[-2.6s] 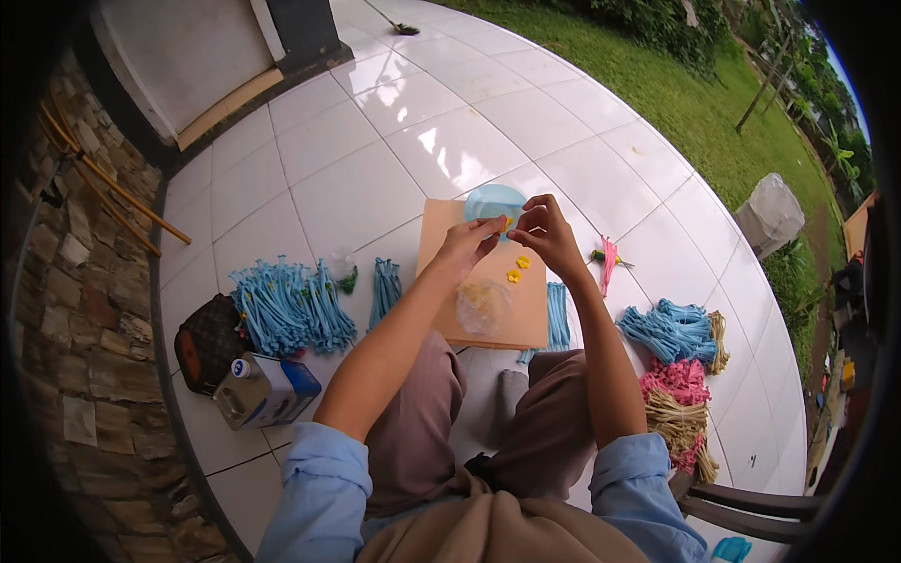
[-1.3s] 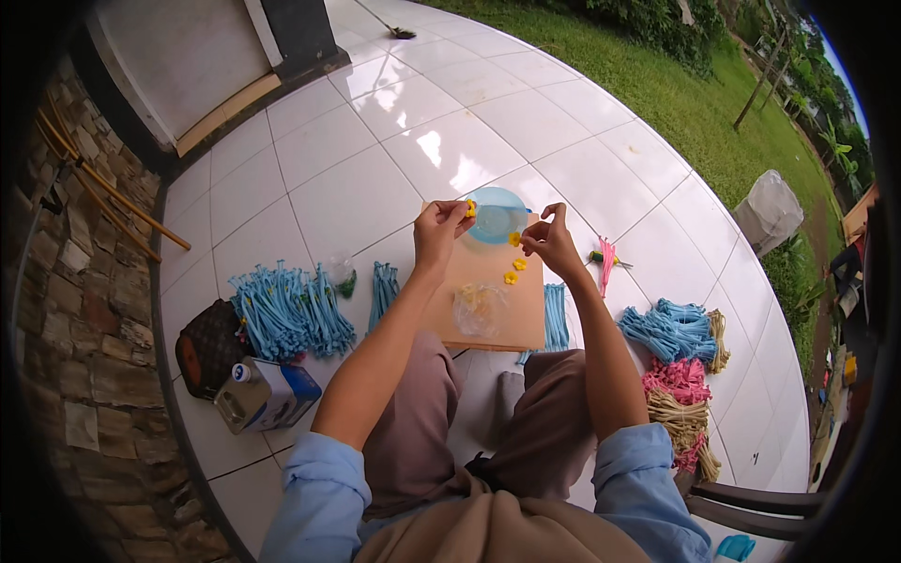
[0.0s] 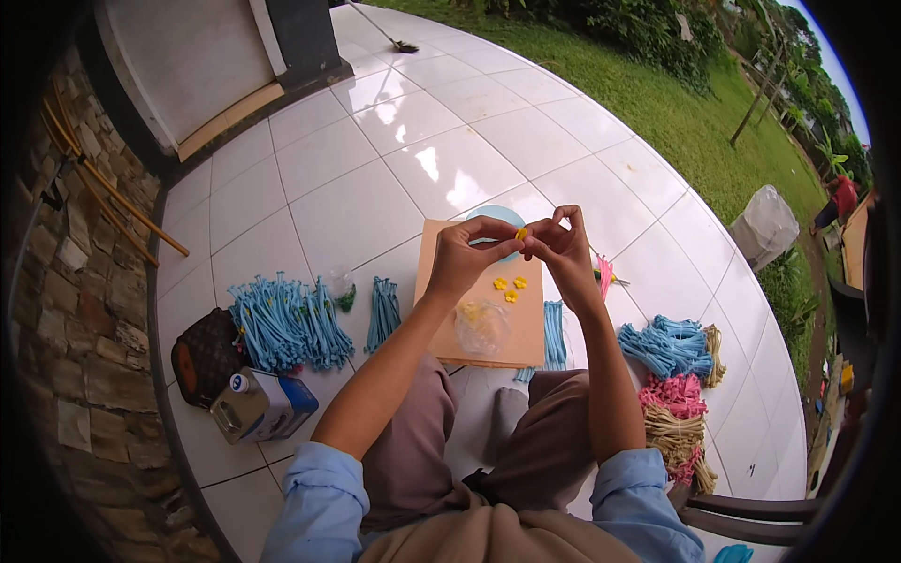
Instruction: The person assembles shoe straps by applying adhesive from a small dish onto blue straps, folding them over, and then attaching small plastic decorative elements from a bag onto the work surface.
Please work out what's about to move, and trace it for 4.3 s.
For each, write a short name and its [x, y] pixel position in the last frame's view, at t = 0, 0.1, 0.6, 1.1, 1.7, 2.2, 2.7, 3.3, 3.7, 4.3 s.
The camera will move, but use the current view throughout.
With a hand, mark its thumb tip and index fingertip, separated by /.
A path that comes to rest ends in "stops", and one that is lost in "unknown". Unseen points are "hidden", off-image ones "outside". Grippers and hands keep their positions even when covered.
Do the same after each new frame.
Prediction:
clear bag of yellow flowers: [480, 325] [480, 325] [480, 325] [479, 320] [479, 314] [365, 254] [350, 320] stops
clear bag of green flowers: [342, 291] [342, 291] [342, 291] [342, 291] [342, 291] [342, 291] [342, 291] [337, 265] [343, 246] [478, 288]
yellow plastic flower: [521, 234] [519, 235] [509, 249] hidden hidden [518, 311] stops
yellow plastic flower: [524, 234] [523, 235] [566, 246] [530, 299] stops
left hand: [519, 243]/[516, 232] [515, 243]/[514, 234] [506, 242]/[507, 241] [517, 306]/[518, 299] [477, 327]/[459, 293] [367, 262]/[346, 240] [360, 322]/[334, 311] [334, 277]/[322, 264] [352, 263]/[333, 220] [468, 288]/[486, 248]
right hand: [528, 237]/[553, 221] [526, 241]/[553, 223] [568, 253]/[587, 240] [531, 297]/[542, 278] [493, 320]/[502, 280] [391, 268]/[410, 225] [369, 297]/[378, 281] [354, 266]/[351, 238] [381, 250]/[382, 196] [493, 270]/[494, 251]

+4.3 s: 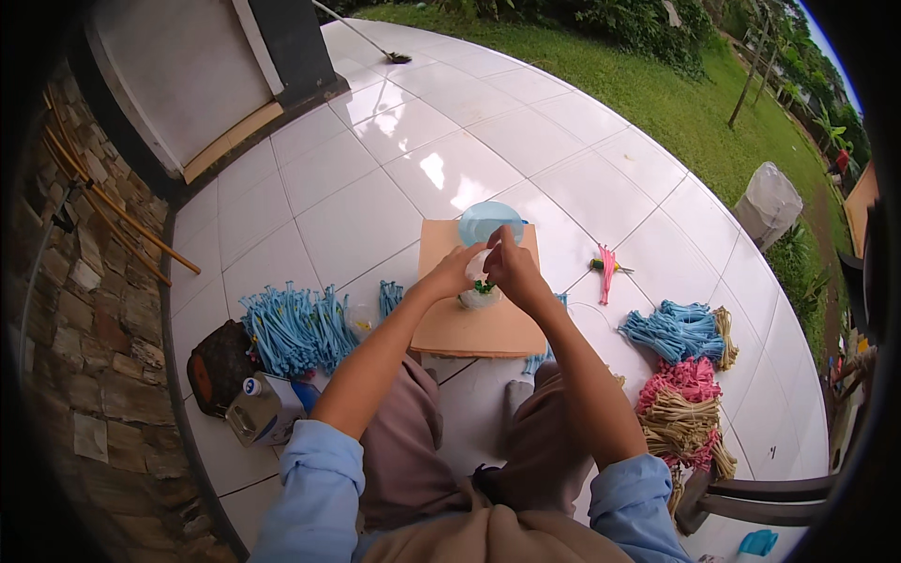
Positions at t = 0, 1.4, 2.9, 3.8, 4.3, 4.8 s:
clear bag of green flowers: [480, 280] [465, 294] [470, 289] stops
green plastic flower: hidden hidden hidden hidden [517, 280] [517, 314]
left hand: [473, 282]/[487, 243] [469, 278]/[463, 247] [503, 254]/[498, 242] [490, 268]/[485, 263] [496, 284]/[496, 281] [497, 315]/[494, 310]
right hand: [493, 261]/[493, 243] [471, 271]/[478, 242] [515, 248]/[534, 219] [521, 265]/[538, 238] [516, 284]/[529, 256] [519, 312]/[517, 284]

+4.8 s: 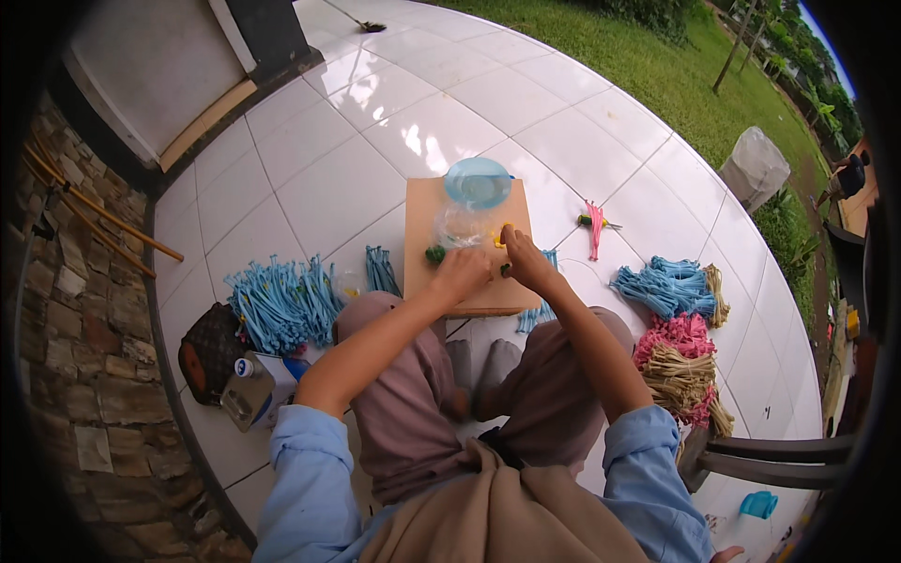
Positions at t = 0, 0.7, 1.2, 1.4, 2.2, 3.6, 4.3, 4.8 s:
green plastic flower: hidden hidden [494, 226] [510, 221] [489, 258] stops
green plastic flower: hidden hidden hidden hidden hidden [477, 231] [485, 237] [487, 255]
left hand: [485, 273]/[481, 267] [487, 231]/[484, 215] [487, 229]/[490, 220] [479, 226]/[481, 217] [486, 231]/[487, 224] [474, 231]/[473, 220] [477, 232]/[471, 227] [463, 216]/[459, 210]
right hand: [506, 268]/[503, 240] [496, 234]/[507, 218] [498, 233]/[512, 216] [510, 228]/[528, 216] [500, 235]/[508, 221] [504, 240]/[504, 229] [490, 241]/[505, 220] [489, 276]/[490, 257]

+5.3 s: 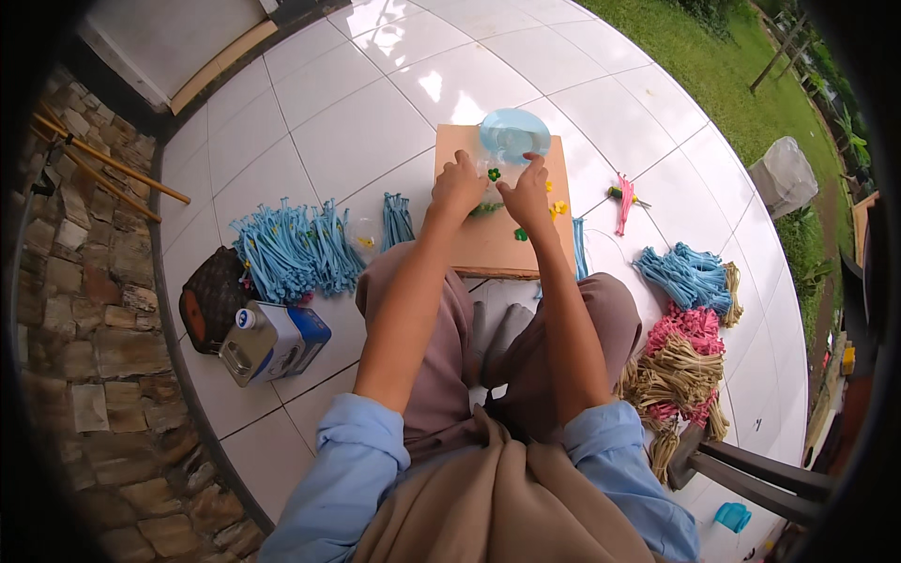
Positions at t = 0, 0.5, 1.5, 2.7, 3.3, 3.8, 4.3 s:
clear bag of green flowers: [487, 201] [359, 127] [360, 189] stops
green plastic flower: [526, 210] [526, 210] [526, 210] hidden [479, 163] [489, 151] [497, 137]
left hand: [484, 180]/[460, 155] [351, 151]/[338, 128] [351, 208]/[343, 195] [520, 217]/[513, 205] [478, 160]/[471, 156] [484, 149]/[483, 146] [489, 140]/[494, 132]
right hand: [503, 182]/[526, 154] [378, 144]/[413, 92] [369, 205]/[376, 182] [543, 170]/[542, 161] [507, 175]/[509, 152] [516, 171]/[515, 150] [519, 147]/[504, 133]

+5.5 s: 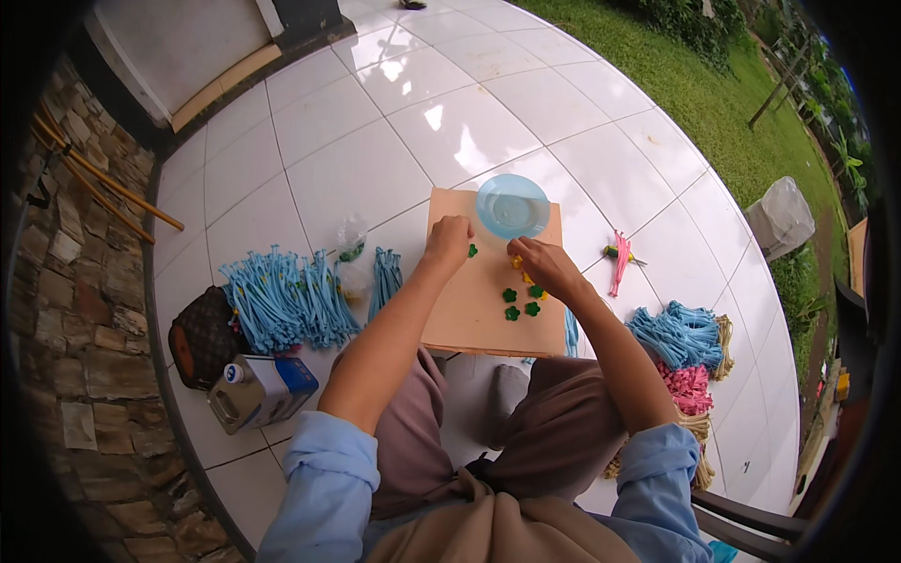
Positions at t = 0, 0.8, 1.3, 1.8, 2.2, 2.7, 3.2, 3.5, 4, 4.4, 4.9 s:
yellow plastic flower: [517, 260] [479, 214] [486, 215] [485, 212] [501, 255] stops
yellow plastic flower: [529, 276] [529, 276] [529, 276] [529, 276] [529, 276] [531, 269] [484, 230] [478, 224] [482, 224] [487, 227] [519, 262]
left hand: [460, 238]/[466, 233] [473, 212]/[471, 205] [478, 216]/[480, 207] [482, 215]/[484, 207] [491, 249]/[495, 242] [489, 238]/[488, 233] [479, 229]/[478, 226] [472, 224]/[472, 219] [476, 222]/[476, 219] [483, 220]/[484, 217] [510, 252]/[508, 250]
right hand: [523, 259]/[517, 251] [512, 239]/[508, 221] [512, 222]/[501, 208] [513, 226]/[494, 213] [542, 261]/[536, 246] [533, 263]/[526, 252] [529, 233]/[517, 220] [530, 234]/[509, 220] [525, 227]/[506, 217] [518, 231]/[495, 221] [549, 239]/[543, 226]

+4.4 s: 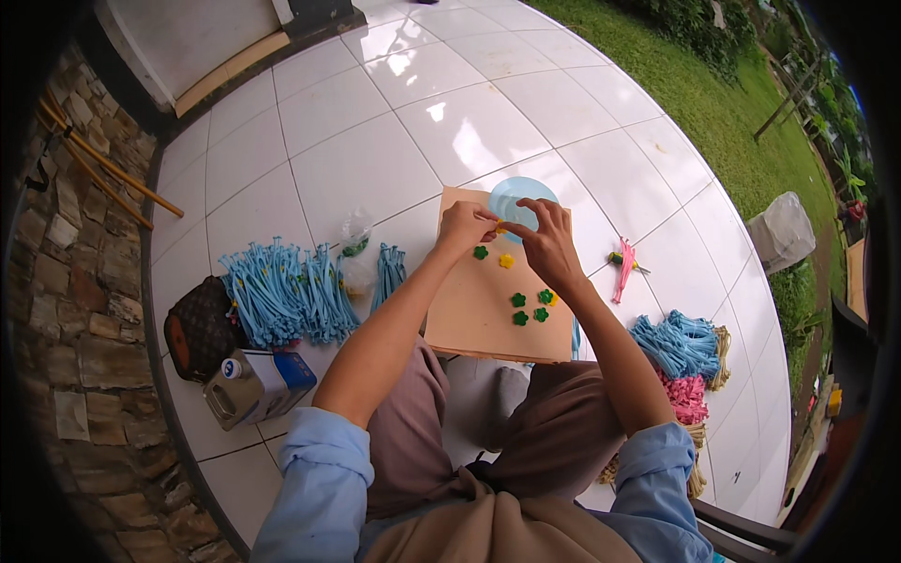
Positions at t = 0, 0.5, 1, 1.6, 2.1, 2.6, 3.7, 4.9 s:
yellow plastic flower: [500, 229] [530, 266] stops
green plastic flower: [545, 297] [545, 297] [544, 296] [518, 248] [489, 224] [493, 221] [475, 235] [478, 235]
green plastic flower: [518, 300] [518, 300] [518, 300] [518, 300] [518, 300] [518, 300] [518, 300] [490, 220]
left hand: [495, 222]/[495, 219] [520, 256]/[518, 253] [518, 245]/[512, 243] [514, 241]/[513, 236] [485, 216]/[484, 212] [489, 216]/[486, 212] [471, 227]/[467, 226] [483, 216]/[476, 217]
right hand: [530, 235]/[508, 224] [562, 245]/[556, 231] [547, 288]/[545, 272] [542, 243]/[538, 224] [537, 238]/[518, 223] [534, 230]/[513, 214] [526, 275]/[517, 266] [535, 239]/[527, 222]

